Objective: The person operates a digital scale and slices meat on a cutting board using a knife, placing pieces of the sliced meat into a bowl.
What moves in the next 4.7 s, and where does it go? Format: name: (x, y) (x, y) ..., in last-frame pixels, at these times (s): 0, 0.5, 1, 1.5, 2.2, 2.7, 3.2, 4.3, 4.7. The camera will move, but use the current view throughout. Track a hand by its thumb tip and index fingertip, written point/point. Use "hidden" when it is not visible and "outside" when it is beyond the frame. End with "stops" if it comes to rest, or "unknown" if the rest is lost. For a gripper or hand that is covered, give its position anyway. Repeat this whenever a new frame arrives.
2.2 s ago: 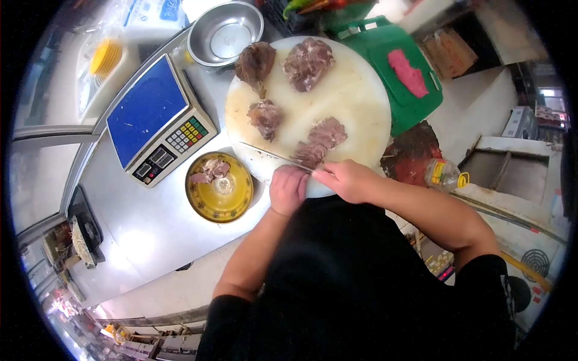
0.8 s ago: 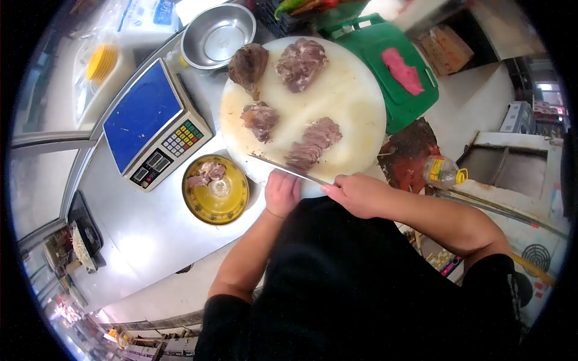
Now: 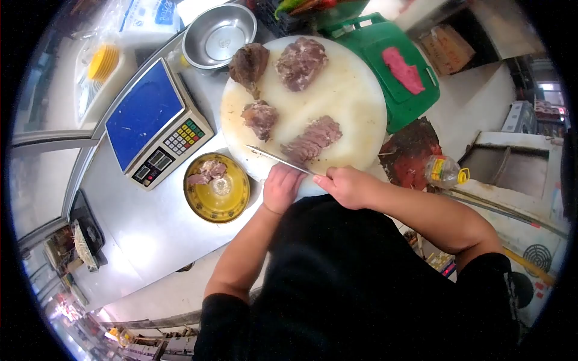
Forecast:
steel cleaver: (285, 162) (291, 161) (293, 163) (282, 161) (367, 140) (342, 166) (273, 187) (354, 145) (361, 136)
batch of sliced meat: (311, 142) (311, 141) (311, 142) (311, 143) (317, 138) (318, 134) (234, 173) (216, 181) (216, 181)
small chunk of cooked meat: (259, 118) (259, 118) (259, 118) (259, 118) (259, 118) (259, 118) (259, 118) (268, 117) (287, 147)
left hand: (302, 175)/(300, 170) (302, 174)/(300, 169) (302, 173)/(299, 168) (301, 173)/(299, 169) (326, 159)/(306, 132) (336, 146)/(317, 118) (254, 178)/(216, 172) (278, 130)/(259, 111) (267, 151)/(285, 127)
right hand: (315, 176)/(333, 188) (325, 179)/(339, 186) (324, 178)/(343, 188) (313, 176)/(329, 182) (393, 157)/(386, 173) (359, 154)/(353, 178) (294, 178)/(315, 199) (380, 171)/(381, 172) (384, 159)/(385, 172)

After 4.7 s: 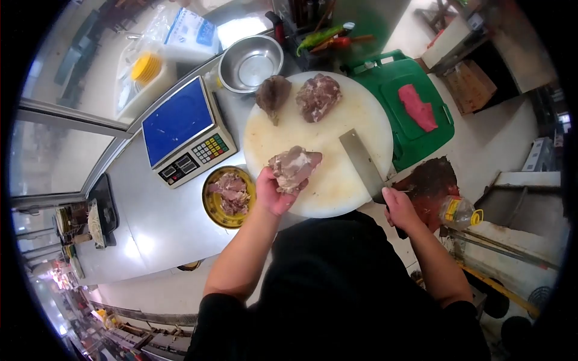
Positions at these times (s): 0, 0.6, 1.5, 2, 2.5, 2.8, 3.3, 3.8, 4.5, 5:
steel cleaver: (364, 167) (364, 165) (363, 163) (360, 159) (361, 160) (350, 186) (335, 185) (330, 183) (320, 178) (299, 170)
small chunk of cooked meat: (294, 169) (313, 176) (312, 167) (311, 172) (302, 161) (309, 165) (305, 167) stops
left hand: (275, 170)/(293, 152) (298, 197)/(304, 160) (311, 182)/(309, 169) (302, 173)/(301, 158) (296, 163)/(290, 159) (309, 170)/(304, 162) (306, 177)/(291, 174) (304, 178)/(288, 176) (304, 187)/(287, 177) (309, 185)/(290, 179)
right hand: (383, 190)/(383, 203) (384, 187)/(384, 203) (382, 185)/(380, 199) (381, 181)/(378, 196) (382, 182)/(380, 196) (378, 206)/(377, 210) (365, 205)/(366, 216) (361, 203)/(363, 216) (350, 192)/(365, 203) (325, 188)/(340, 199)

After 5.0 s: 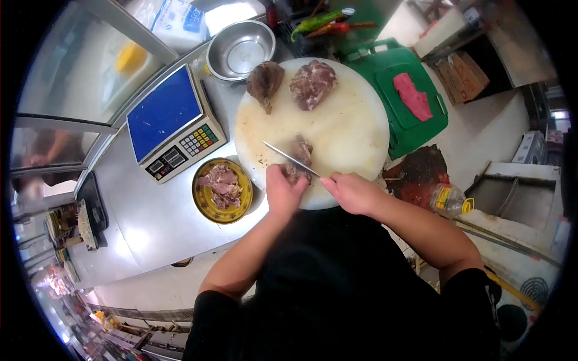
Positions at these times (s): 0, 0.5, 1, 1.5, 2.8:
steel cleaver: (295, 162) (290, 157) (324, 152) (319, 168) (356, 124)
small chunk of cooked meat: (297, 161) (289, 174) (293, 166) (304, 171) (299, 177)
small fatty piece of meat: hidden (304, 150) (323, 136) stops
left hand: (304, 176)/(285, 170) (291, 172)/(282, 171) (285, 174)/(289, 160) (308, 184)/(303, 172) (273, 227)/(265, 220)
right hand: (323, 180)/(337, 190) (319, 179)/(332, 192) (347, 174)/(354, 183) (350, 191)/(352, 190) (366, 169)/(368, 140)

